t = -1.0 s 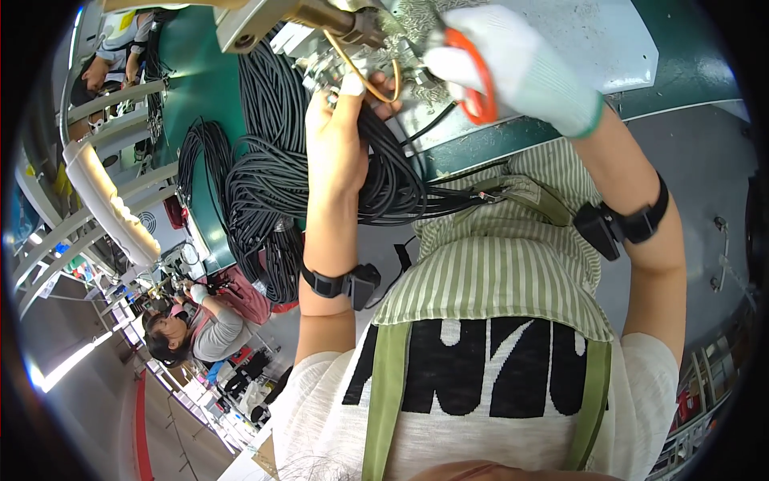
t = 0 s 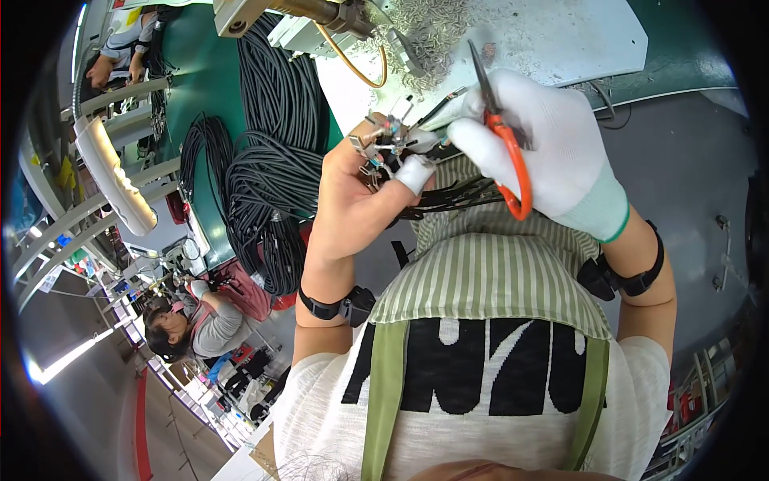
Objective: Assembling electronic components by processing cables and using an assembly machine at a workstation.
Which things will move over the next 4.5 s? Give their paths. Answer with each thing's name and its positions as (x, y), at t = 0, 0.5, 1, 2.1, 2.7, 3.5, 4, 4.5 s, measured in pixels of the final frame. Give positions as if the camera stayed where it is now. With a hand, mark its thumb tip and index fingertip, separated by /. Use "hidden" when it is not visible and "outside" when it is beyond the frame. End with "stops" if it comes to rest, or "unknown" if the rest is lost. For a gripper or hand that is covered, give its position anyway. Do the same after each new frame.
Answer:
orange-handled scissors: (501, 130) (476, 166) (477, 172) (447, 54) (442, 51) (504, 80) (440, 150) (498, 162)
bundle of black cables with metal connectors: (390, 168) (383, 156) (397, 175) (378, 164) (372, 158) (355, 176) (381, 179) (405, 149)
left hand: (430, 177)/(426, 153) (431, 147)/(421, 131) (430, 151)/(417, 126) (381, 72)/(377, 75) (394, 65)/(382, 60) (314, 99)/(337, 113) (335, 110)/(364, 107) (434, 152)/(439, 162)
right hand: (465, 132)/(490, 122) (459, 136)/(486, 118) (461, 174)/(468, 162) (409, 48)/(436, 56) (398, 46)/(421, 65) (488, 62)/(511, 63) (407, 155)/(431, 135) (473, 165)/(478, 144)

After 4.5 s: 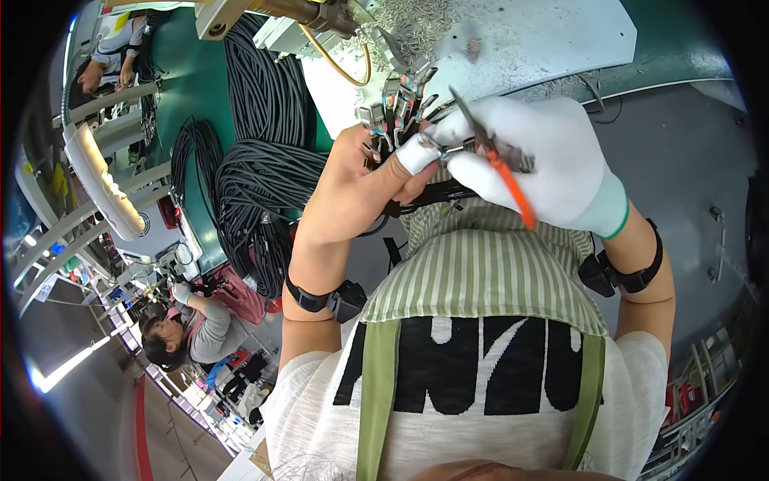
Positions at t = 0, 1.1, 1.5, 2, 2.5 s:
orange-handled scissors: (493, 156) (487, 180) (467, 177) (468, 180) (450, 173)
bundle of black cables with metal connectors: (396, 144) (389, 194) (353, 163) (382, 180) (364, 158)
left hand: (426, 147)/(432, 157) (427, 222)/(438, 203) (396, 152)/(392, 126) (405, 155)/(401, 137) (403, 148)/(390, 128)
right hand: (468, 160)/(472, 138) (450, 199)/(466, 207) (455, 141)/(460, 118) (441, 181)/(469, 173) (434, 155)/(444, 144)

